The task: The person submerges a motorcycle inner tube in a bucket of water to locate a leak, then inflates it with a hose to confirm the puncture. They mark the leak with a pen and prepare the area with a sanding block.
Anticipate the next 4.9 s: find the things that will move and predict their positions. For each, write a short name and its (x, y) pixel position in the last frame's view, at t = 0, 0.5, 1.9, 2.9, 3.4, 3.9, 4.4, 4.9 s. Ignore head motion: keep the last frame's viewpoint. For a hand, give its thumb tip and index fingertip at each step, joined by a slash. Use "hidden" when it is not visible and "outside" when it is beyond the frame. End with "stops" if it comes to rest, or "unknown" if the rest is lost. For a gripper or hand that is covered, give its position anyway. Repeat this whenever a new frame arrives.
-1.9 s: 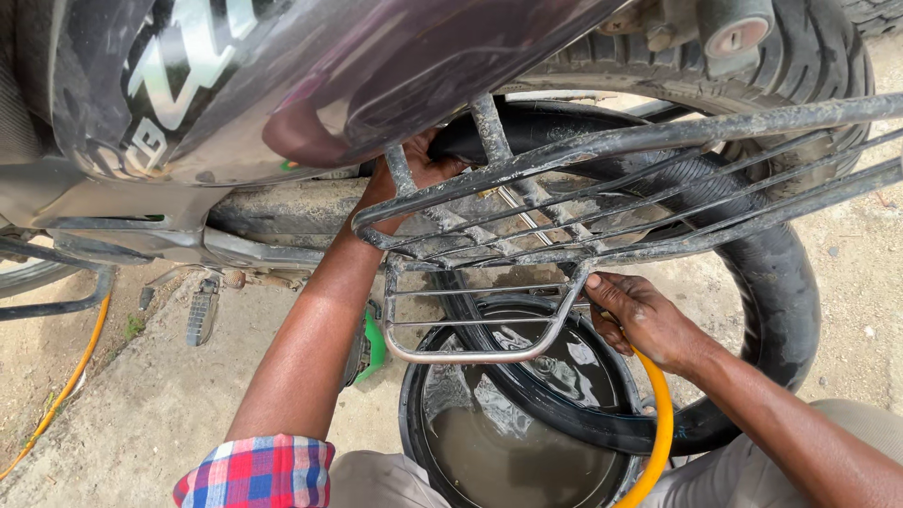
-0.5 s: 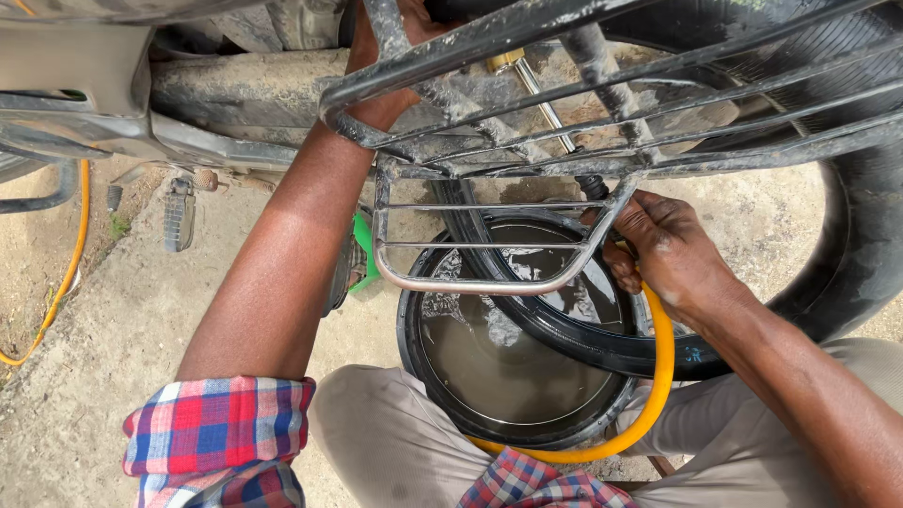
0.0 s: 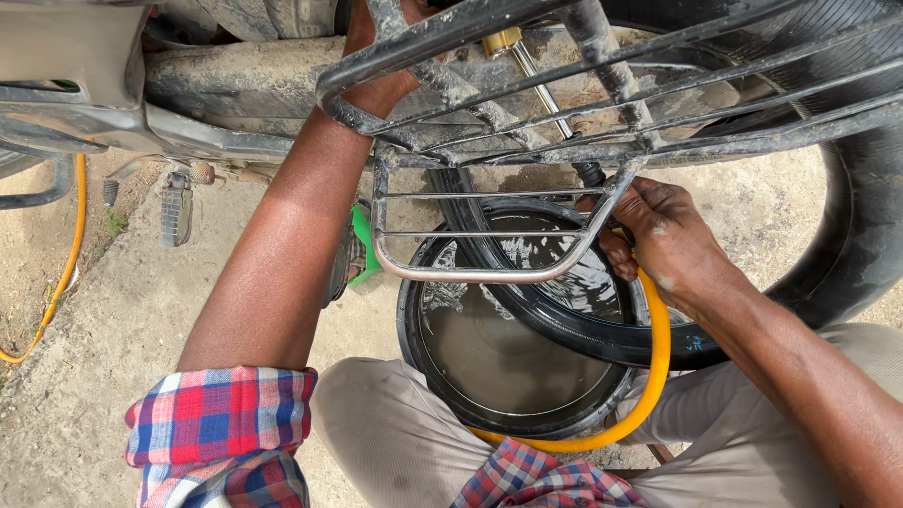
black rubber inner tube: hidden hidden (593, 335) (570, 340) (570, 340) (570, 340) (556, 301) (569, 300)
yellow air hose with metal nozzle: (643, 275) (642, 271) (636, 266) (731, 425) (621, 279) (307, 386) (293, 483) outside
right hand: (607, 189)/(584, 211) (608, 188)/(582, 209) (603, 186)/(581, 209) (767, 395)/(742, 405) (672, 329)/(660, 300) (413, 394)/(415, 380) (546, 306)/(535, 258) (546, 301)/(531, 261)

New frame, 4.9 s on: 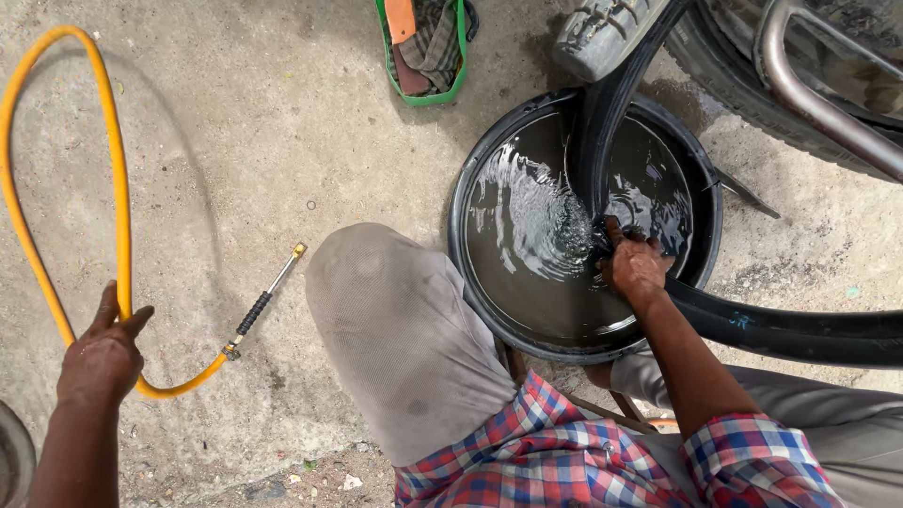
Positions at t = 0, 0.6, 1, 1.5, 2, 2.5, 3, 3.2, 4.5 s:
yellow air hose with metal nozzle: (222, 360) (230, 321) (253, 324) (248, 331) stops
left hand: (118, 346)/(146, 307) (286, 316)/(280, 298) (314, 254)/(308, 242) (605, 149)/(558, 148) (591, 157)/(552, 153) (586, 157)/(565, 158) (584, 163)/(570, 159) (581, 166)/(570, 165) (589, 156)/(570, 158)
right hand: (600, 264)/(609, 216) (599, 259)/(612, 221) (599, 268)/(620, 210) (609, 264)/(627, 210) (602, 268)/(632, 219) (606, 268)/(632, 233) (609, 280)/(636, 218) (627, 276)/(636, 217) (630, 254)/(634, 252)

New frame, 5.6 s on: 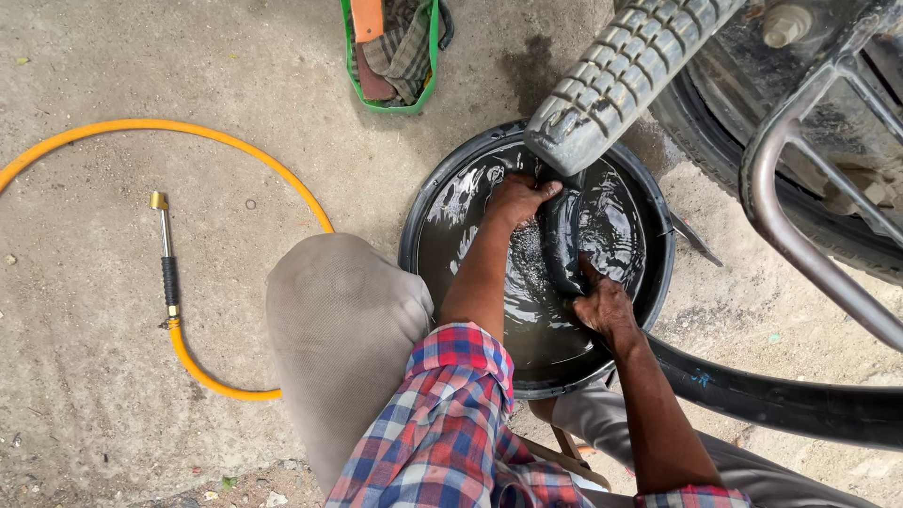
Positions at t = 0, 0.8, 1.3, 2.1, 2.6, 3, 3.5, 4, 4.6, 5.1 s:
black rubber inner tube: (607, 313) (606, 311) (607, 308) (628, 375) (623, 372) (624, 373) (614, 371) (617, 371) (605, 340) (627, 328)
left hand: (559, 186)/(537, 201) (558, 192)/(537, 190) (554, 190)/(541, 189) (569, 189)/(567, 209) (591, 274)/(567, 231) (604, 334)/(540, 239) (561, 211)/(565, 223) (550, 208)/(568, 220) (542, 217)/(543, 214) (414, 121)/(397, 100)
right hand: (575, 303)/(584, 254) (579, 300)/(591, 274) (574, 298)/(592, 268) (615, 397)/(605, 330) (605, 399)/(616, 320) (602, 400)/(612, 318) (610, 406)/(621, 329) (604, 400)/(612, 317) (596, 362)/(610, 290) (602, 329)/(632, 275)

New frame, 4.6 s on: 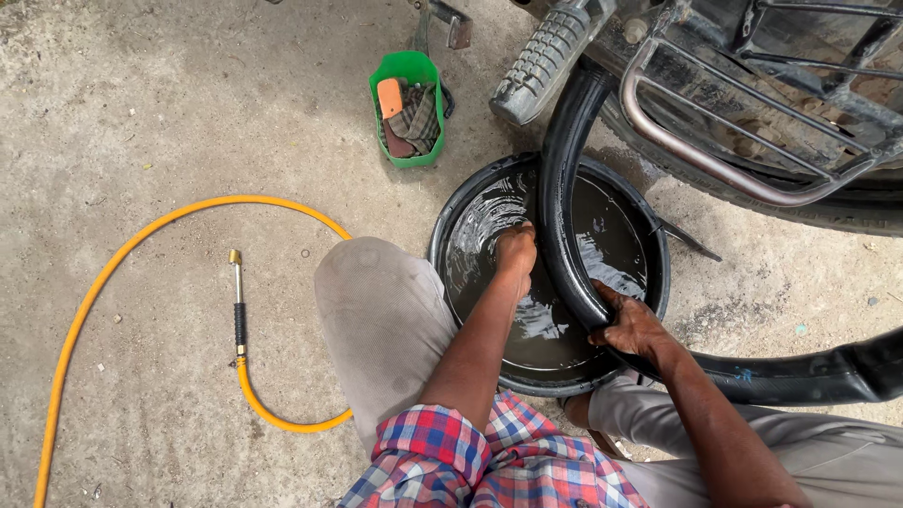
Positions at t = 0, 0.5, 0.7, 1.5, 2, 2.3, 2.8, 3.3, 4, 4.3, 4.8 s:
black rubber inner tube: (600, 322) (621, 316) (613, 310) (594, 271) (590, 281) (593, 279) (589, 281) (606, 325) (605, 327) (606, 326) (642, 320)
green plastic tool tub: (408, 110) (408, 110) (403, 106) (375, 252) (380, 239) stops
checked rag with orange sanding block: (406, 116) (406, 116) (403, 111) (377, 250) (391, 243) (384, 247) (307, 312) (305, 297) stops
left hand: (526, 220)/(529, 222) (417, 148)/(405, 139) (394, 147)/(367, 156) (364, 291)/(354, 278) (383, 257)/(365, 230) (373, 272)/(345, 230) (315, 317)/(252, 294) (390, 273)/(384, 269) (395, 261)/(376, 256) (386, 258)/(372, 254) (352, 258)/(350, 242)
right hand: (594, 341)/(597, 280) (599, 319)/(618, 270) (599, 293)/(630, 266) (602, 296)/(608, 284) (593, 306)/(604, 284) (603, 308)/(609, 285) (591, 313)/(596, 289) (596, 321)/(618, 293) (590, 318)/(608, 300) (598, 318)/(615, 301) (514, 294)/(514, 252)

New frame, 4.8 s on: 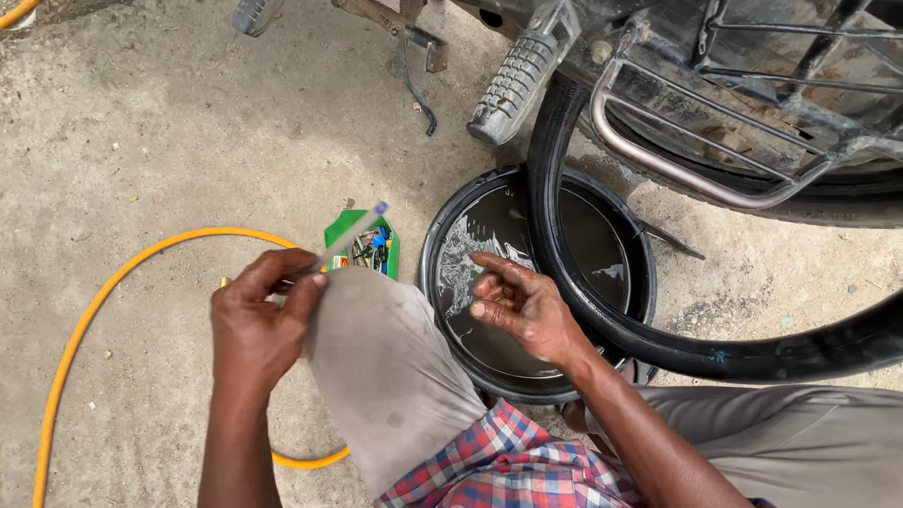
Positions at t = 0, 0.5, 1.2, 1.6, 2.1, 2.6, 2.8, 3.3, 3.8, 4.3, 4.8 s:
black rubber inner tube: (607, 322) (607, 313) (600, 315) (600, 312) (597, 314) (605, 328) (602, 334) (610, 356) (605, 346) (597, 334) (596, 333)
grey pen with blue end: (348, 237) (622, 265) (582, 316) (578, 317) (573, 317) (606, 321) (623, 319) (658, 328) (685, 263) (619, 232) (622, 241)
left hand: (322, 280)/(320, 265) (546, 210)/(529, 214) (554, 207)/(528, 188) (555, 208)/(538, 179) (552, 213)/(524, 189) (551, 214)/(527, 233) (545, 214)/(530, 233) (514, 218)/(544, 225) stops
right hand: (484, 305)/(483, 264) (627, 289)/(628, 267) (608, 322)/(582, 297) (599, 320)/(586, 304) (587, 339)/(579, 299) (611, 345)/(613, 304) (618, 346)/(615, 314) (649, 379)/(624, 334) (681, 244)/(646, 254) (605, 215)/(593, 220) (589, 231)/(589, 227)

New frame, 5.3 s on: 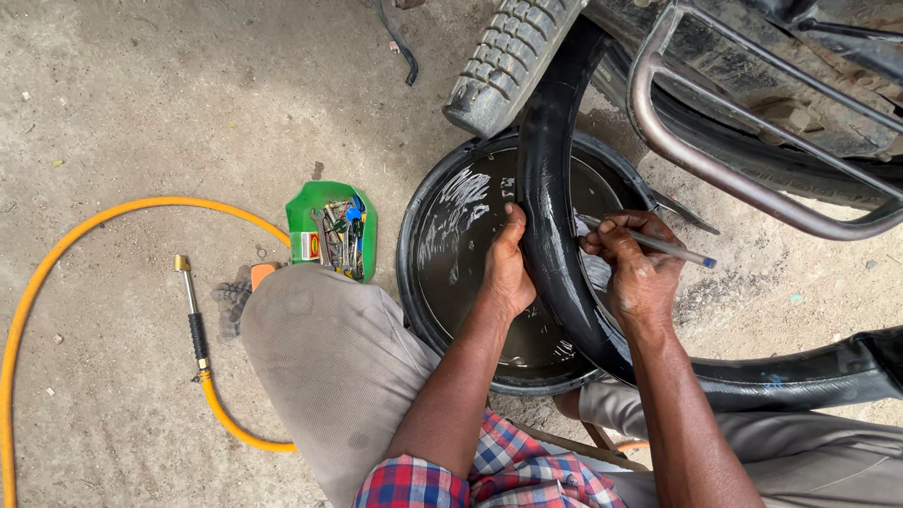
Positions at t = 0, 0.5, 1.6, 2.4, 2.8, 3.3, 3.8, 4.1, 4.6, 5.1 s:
black rubber inner tube: (600, 341) (599, 344) (606, 357) (608, 353) (607, 345) (607, 346) (607, 348) (604, 345) (613, 356) (622, 355)
grey pen with blue end: (646, 240) (624, 236) (632, 207) (622, 210) (581, 212) (586, 213) (604, 216) (619, 216) (683, 329) (714, 339)
left hand: (507, 205)/(547, 208) (507, 206)/(549, 209) (507, 205)/(548, 206) (508, 206)/(550, 207) (509, 207)/(549, 207) (511, 206)/(552, 207) (513, 207)/(551, 205) (512, 205)/(554, 207) (501, 182)/(548, 193) (519, 247)/(571, 257)
right hand: (610, 225)/(611, 221) (577, 226)/(579, 218) (588, 215)/(588, 203) (576, 214)/(583, 206) (544, 217)/(549, 208) (548, 217)/(557, 208) (557, 218)/(562, 208) (577, 216)/(584, 206) (653, 318)/(646, 310) (679, 326)/(671, 311)

